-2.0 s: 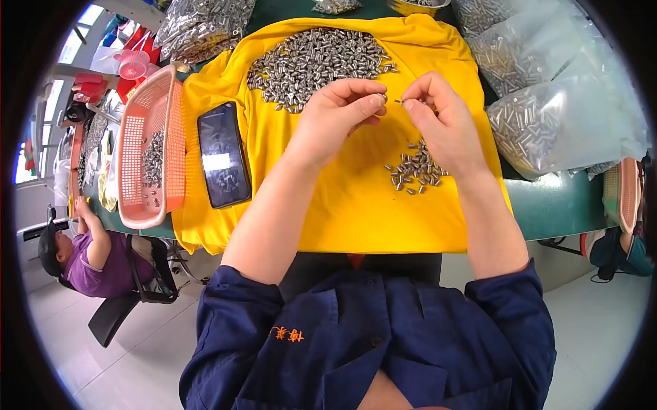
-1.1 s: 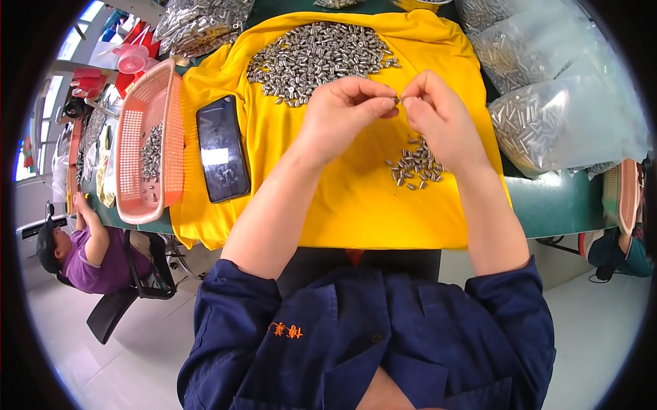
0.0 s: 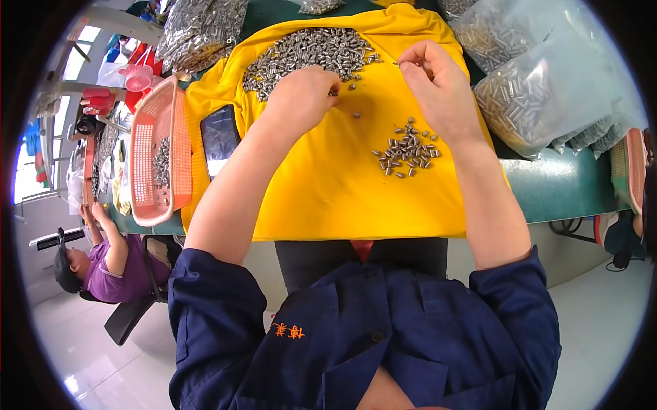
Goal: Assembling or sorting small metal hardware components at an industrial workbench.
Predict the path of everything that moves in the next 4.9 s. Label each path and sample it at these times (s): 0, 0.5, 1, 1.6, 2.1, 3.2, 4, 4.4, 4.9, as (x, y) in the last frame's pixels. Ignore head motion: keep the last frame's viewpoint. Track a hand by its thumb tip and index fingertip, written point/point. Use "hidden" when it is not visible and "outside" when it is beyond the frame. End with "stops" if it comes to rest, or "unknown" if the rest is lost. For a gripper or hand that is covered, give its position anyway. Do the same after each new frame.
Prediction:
thin metal pin: (396, 64) (392, 70) (380, 91) (377, 96) (378, 92) (377, 99) (378, 93) (376, 93) (400, 65)
small metal cap: (335, 93) (357, 77) (376, 92) (374, 97) (365, 93) hidden (375, 95) (375, 95) hidden
left hand: (333, 97)/(332, 90) (351, 75)/(352, 71) (367, 94)/(372, 86) (374, 102)/(375, 93) (361, 99)/(363, 88) (370, 105)/(371, 96) (364, 96)/(367, 86) (366, 96)/(370, 89) (381, 3)/outside
right hand: (405, 67)/(403, 64) (402, 73)/(400, 70) (388, 90)/(390, 91) (385, 97)/(388, 94) (391, 92)/(393, 87) (384, 101)/(386, 95) (386, 96)/(389, 92) (384, 95)/(386, 88) (409, 73)/(411, 69)

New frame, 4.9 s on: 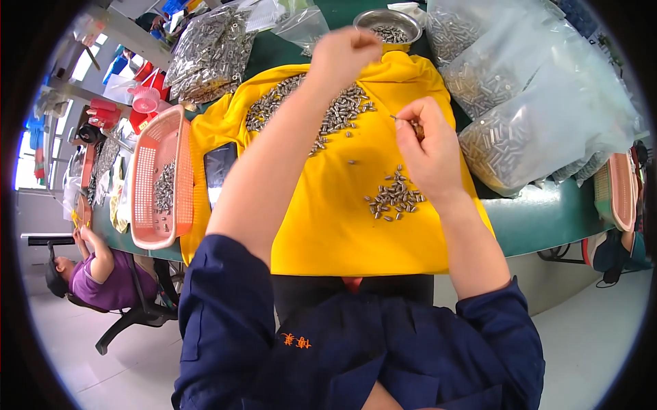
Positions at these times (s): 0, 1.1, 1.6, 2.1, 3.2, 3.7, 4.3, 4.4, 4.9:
thin metal pin: (394, 117) (374, 136) (371, 149) (384, 135) (372, 147) (399, 112) (414, 93) (415, 90) (439, 138)
small pile of metal parts: (395, 197) (395, 197) (395, 197) (395, 197) (395, 197) (395, 197) (411, 196) stops
left hand: (380, 52)/(376, 40) (359, 146)/(360, 136) (364, 151)/(366, 143) (345, 143)/(344, 136) (359, 145)/(363, 139) (366, 156)/(370, 148) (413, 195)/(422, 170) (415, 203)/(425, 178) (420, 211)/(427, 199)
right hand: (401, 125)/(403, 121) (384, 135)/(385, 134) (378, 151)/(381, 147) (386, 139)/(390, 134) (378, 147)/(381, 143) (403, 115)/(403, 115) (417, 96)/(415, 95) (419, 93)/(419, 91) (448, 140)/(445, 137)

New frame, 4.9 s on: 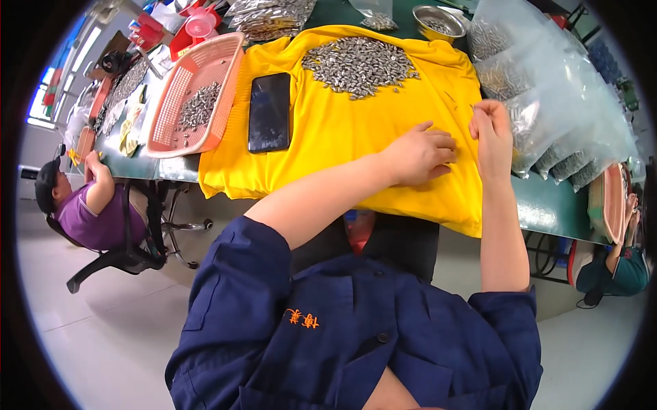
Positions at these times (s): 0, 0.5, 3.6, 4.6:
left hand: (445, 169)/(451, 160) (334, 109)/(340, 99) unknown
right hand: (479, 109)/(477, 106) (497, 257)/(509, 243) unknown

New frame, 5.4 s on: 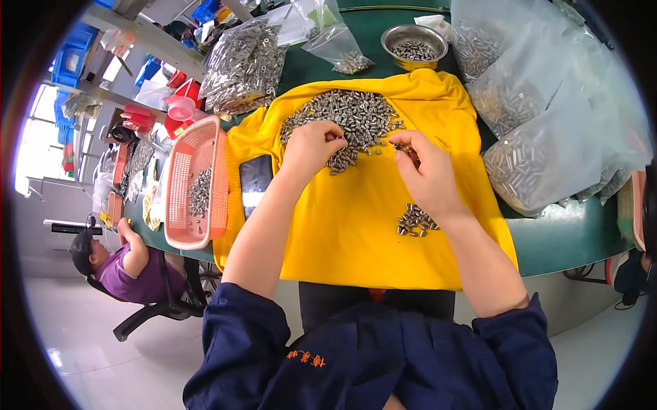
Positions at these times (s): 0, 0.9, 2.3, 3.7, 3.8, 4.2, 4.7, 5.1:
thin metal pin: (392, 143) (396, 158) (401, 157) (395, 160) (413, 141) (416, 139) (406, 142) hidden
left hand: (343, 144)/(339, 136) (377, 158)/(382, 148) (373, 160)/(377, 150) (381, 161)/(383, 155) (381, 162)/(383, 157) (415, 210)/(422, 201) (381, 154)/(380, 143) (387, 154)/(382, 148)
right hand: (401, 154)/(396, 142) (403, 157)/(401, 156) (405, 162)/(407, 158) (402, 157)/(401, 162) (419, 140)/(418, 144) (422, 140)/(422, 139) (414, 142)/(413, 142) (410, 183)/(411, 182)

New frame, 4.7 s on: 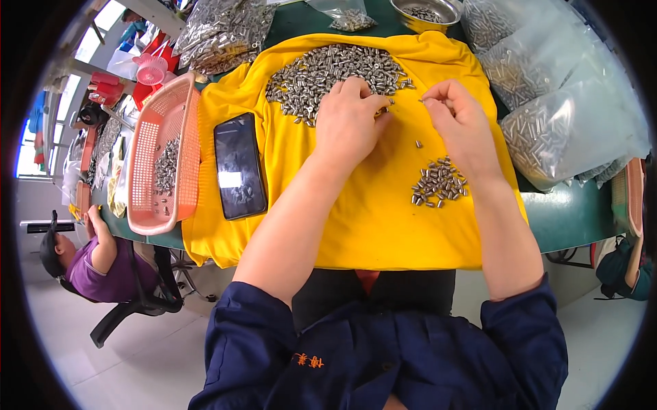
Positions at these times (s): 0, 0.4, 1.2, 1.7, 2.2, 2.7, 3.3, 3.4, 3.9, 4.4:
thin metal pin: (422, 99) hidden hidden (422, 115) (415, 122) (418, 110) (414, 117) stops
left hand: (385, 115)/(385, 103) (392, 115)/(386, 109) (415, 116)/(417, 109) (405, 117)/(412, 109) (404, 124)/(408, 119) (388, 115)/(393, 105) (397, 114)/(402, 109) (399, 115)/(404, 110) (399, 120)/(403, 115) (396, 117)/(398, 111)
right hand: (431, 99)/(429, 100) (423, 147)/(424, 146) (443, 105)/(440, 105) (430, 116)/(429, 113) (424, 124)/(423, 118) (426, 113)/(424, 111) (421, 121)/(418, 116) stops

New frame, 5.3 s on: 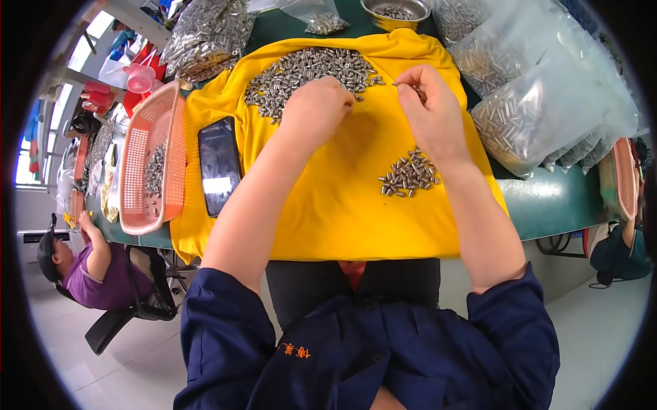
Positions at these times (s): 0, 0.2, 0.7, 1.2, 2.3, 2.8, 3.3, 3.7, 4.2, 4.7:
thin metal pin: (394, 84) (392, 86) (379, 110) (376, 115) (379, 107) (379, 114) (395, 94) (381, 111) (378, 116) (407, 83)
left hand: (344, 108)/(347, 103) (349, 111)/(351, 105) (364, 113)/(368, 104) (368, 119)/(371, 112) (358, 109)/(363, 101) (369, 115)/(371, 109) (361, 113)/(363, 106) (365, 115)/(369, 106) (370, 120)/(371, 111) (404, 162)/(410, 146)
right hand: (401, 86)/(401, 83) (400, 88)/(399, 87) (387, 110)/(387, 109) (384, 116)/(386, 114) (388, 108)/(387, 106) (387, 115)/(385, 110) (401, 95)/(400, 96) (387, 113)/(388, 110) (384, 119)/(388, 114) (414, 85)/(416, 84)

